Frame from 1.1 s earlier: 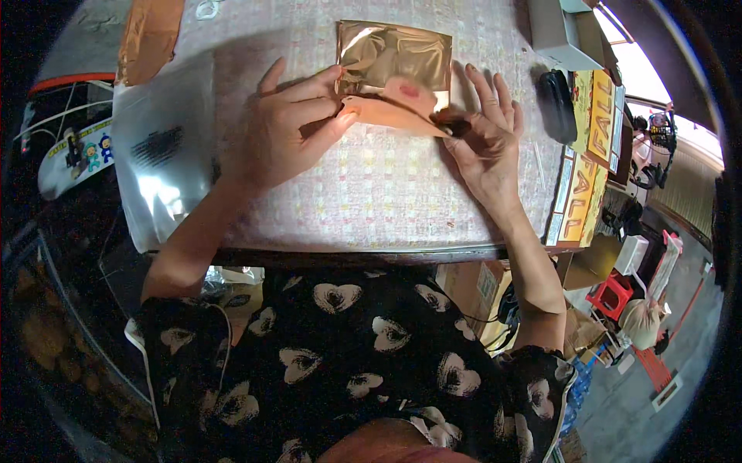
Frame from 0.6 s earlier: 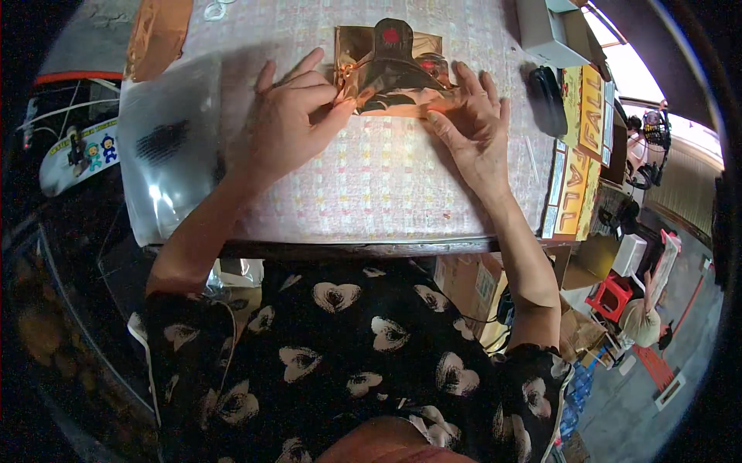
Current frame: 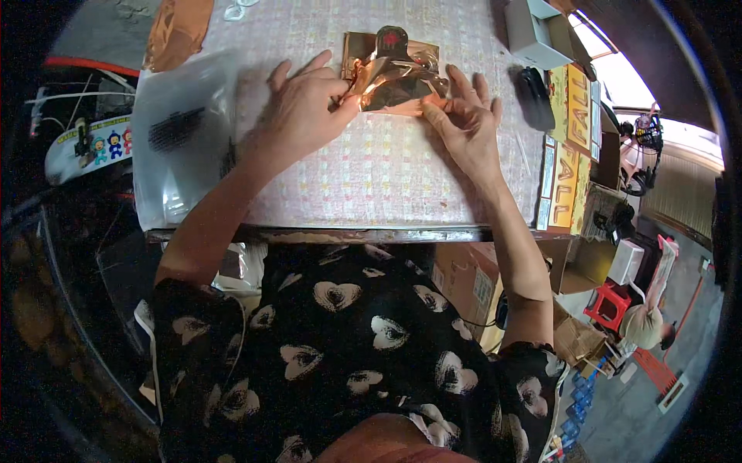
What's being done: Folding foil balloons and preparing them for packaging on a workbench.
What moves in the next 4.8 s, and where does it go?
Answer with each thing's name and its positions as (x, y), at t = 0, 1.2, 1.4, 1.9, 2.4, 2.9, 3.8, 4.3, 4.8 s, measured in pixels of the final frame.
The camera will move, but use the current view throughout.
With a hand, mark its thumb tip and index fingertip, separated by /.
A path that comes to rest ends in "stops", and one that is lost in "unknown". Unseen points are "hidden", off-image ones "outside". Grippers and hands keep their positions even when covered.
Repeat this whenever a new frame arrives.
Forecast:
left hand: (349, 102)/(336, 105) (346, 93)/(334, 93) (345, 93)/(335, 97) (354, 83)/(359, 49) (379, 98)/(388, 55) (376, 99)/(385, 58) (377, 69)/(371, 40) (379, 68)/(376, 41) (389, 68)/(384, 57)
right hand: (424, 113)/(431, 109) (385, 126)/(416, 78) (386, 126)/(418, 78) (386, 124)/(418, 79) (384, 125)/(416, 79) (379, 123)/(413, 76) (376, 117)/(414, 73) (369, 112)/(408, 68) (367, 112)/(408, 68)

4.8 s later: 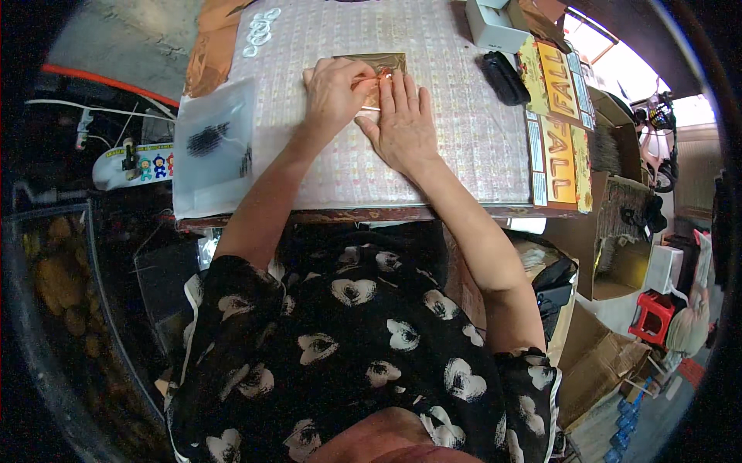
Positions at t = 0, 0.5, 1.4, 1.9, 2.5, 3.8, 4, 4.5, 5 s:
left hand: (371, 80)/(367, 72) (363, 71)/(353, 70) (357, 93)/(352, 59) (371, 98)/(383, 63) (374, 103)/(380, 68) (374, 102)/(383, 68) (372, 101)/(383, 67) (366, 109)/(372, 82) (364, 93)/(375, 85)
right hand: (358, 118)/(388, 77) (360, 118)/(385, 77) (368, 120)/(374, 83) (370, 121)/(375, 82) (374, 106)/(389, 69) (406, 90)/(418, 59) (384, 112)/(371, 89) (383, 115)/(375, 85) (374, 107)/(372, 87)

